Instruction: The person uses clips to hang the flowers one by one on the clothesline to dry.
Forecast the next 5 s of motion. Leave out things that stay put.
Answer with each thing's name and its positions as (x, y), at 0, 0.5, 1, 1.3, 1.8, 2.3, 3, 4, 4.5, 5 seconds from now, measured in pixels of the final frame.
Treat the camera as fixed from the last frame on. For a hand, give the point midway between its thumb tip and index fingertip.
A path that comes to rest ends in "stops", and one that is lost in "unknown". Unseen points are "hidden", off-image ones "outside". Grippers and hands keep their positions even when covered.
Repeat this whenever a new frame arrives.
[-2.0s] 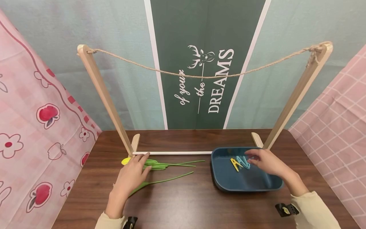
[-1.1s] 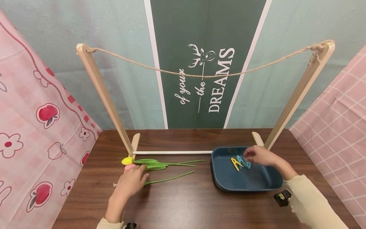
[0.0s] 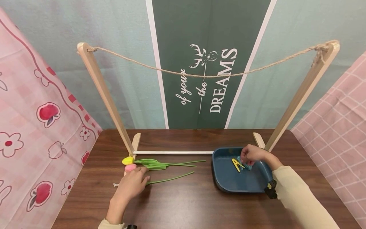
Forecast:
yellow clothespin: (237, 165) (237, 165) (237, 165) (237, 165) (238, 163) (239, 160) (231, 157) (210, 164) (204, 169) (201, 171)
left hand: (151, 177) (151, 177) (151, 178) (150, 178) (150, 178) (149, 176) (160, 171) (184, 171) (195, 171) (197, 173)
right hand: (247, 163) (246, 166) (246, 167) (247, 167) (249, 166) (251, 161) (243, 157) (221, 164) (214, 170) (211, 172)

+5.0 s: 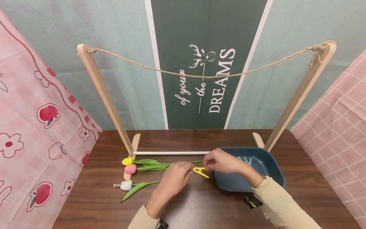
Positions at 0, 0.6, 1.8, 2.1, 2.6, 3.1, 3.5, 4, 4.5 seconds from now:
yellow clothespin: (200, 171) (198, 170) (194, 161) (194, 161) (194, 161) (195, 161) (196, 160) (198, 160) (202, 156)
left hand: (196, 173) (197, 172) (190, 164) (191, 164) (192, 166) (193, 167) (194, 167) (192, 166) (179, 167)
right hand: (210, 172) (208, 170) (205, 164) (205, 164) (204, 163) (205, 162) (206, 162) (209, 161) (212, 157)

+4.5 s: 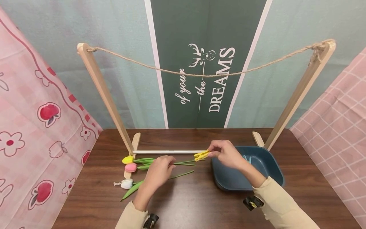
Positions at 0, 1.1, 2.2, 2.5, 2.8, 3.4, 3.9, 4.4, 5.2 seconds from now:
yellow clothespin: (202, 155) (206, 155) (207, 156) (207, 156) (209, 157) (210, 157) (210, 157) stops
white tulip with green stem: (150, 182) (150, 182) (154, 181) (155, 180) (156, 178) (157, 175) (157, 171) (160, 163) (165, 150)
left hand: (178, 166) (163, 180) (161, 182) (161, 180) (161, 179) (160, 176) (160, 172) (162, 163) (172, 145)
right hand: (212, 156) (217, 156) (218, 158) (219, 157) (220, 158) (221, 158) stops

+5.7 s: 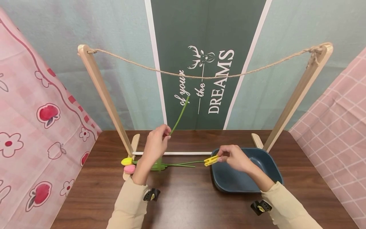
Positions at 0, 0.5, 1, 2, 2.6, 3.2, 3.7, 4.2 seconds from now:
yellow clothespin: (212, 160) (211, 162) (212, 162) (211, 161) (210, 151) (208, 137) (207, 128) (205, 119)
white tulip with green stem: (168, 139) (169, 128) (172, 117) (171, 107) stops
left hand: (173, 135) (172, 124) (176, 114) (174, 106) stops
right hand: (223, 161) (222, 162) (223, 162) (222, 161) (221, 152) (220, 137) (218, 127) (218, 116)

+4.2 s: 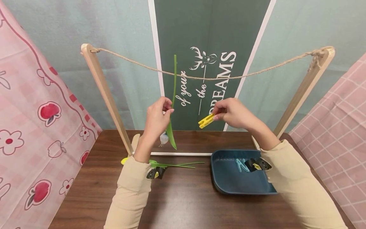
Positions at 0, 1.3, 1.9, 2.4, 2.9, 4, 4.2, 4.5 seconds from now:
yellow clothespin: (206, 121) (202, 105) (198, 97) (196, 93) (193, 88) (190, 76) (190, 74) hidden
right hand: (219, 118) (214, 101) (211, 92) (209, 88) (205, 83) (202, 72) (203, 70) unknown

